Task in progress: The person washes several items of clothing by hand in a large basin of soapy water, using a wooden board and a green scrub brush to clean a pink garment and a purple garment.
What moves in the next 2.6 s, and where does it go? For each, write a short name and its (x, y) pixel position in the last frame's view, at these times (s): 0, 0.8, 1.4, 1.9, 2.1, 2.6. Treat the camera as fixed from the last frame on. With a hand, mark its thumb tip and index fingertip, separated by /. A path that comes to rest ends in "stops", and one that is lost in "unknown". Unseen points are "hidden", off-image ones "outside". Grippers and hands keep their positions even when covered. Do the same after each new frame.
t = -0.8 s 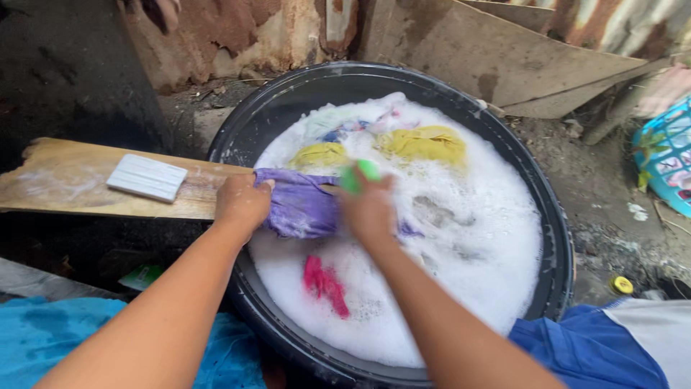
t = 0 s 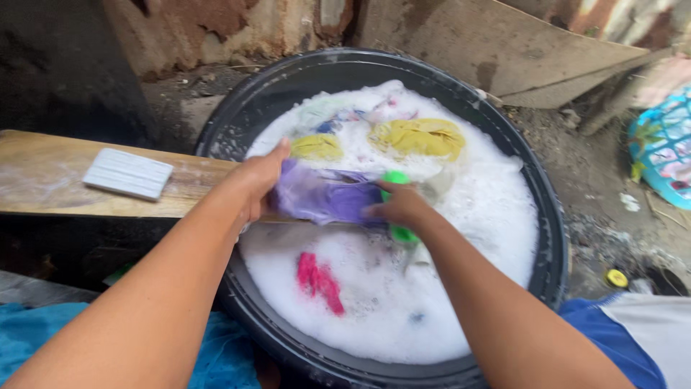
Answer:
green scrub brush: (398, 205) (388, 178) (269, 191) (366, 208) (336, 196) (286, 184)
purple garment: (329, 197) (321, 189) (323, 193) (307, 196) (305, 194) (331, 191)
left hand: (285, 137)/(289, 161) (267, 185)/(250, 176) (233, 195)/(220, 188) (229, 198)/(217, 188) (232, 198)/(219, 187) (233, 194)/(221, 185)
right hand: (367, 201)/(377, 175) (356, 197)/(373, 171) (274, 214)/(281, 188) (340, 214)/(349, 194) (319, 205)/(330, 186) (295, 188)/(305, 168)

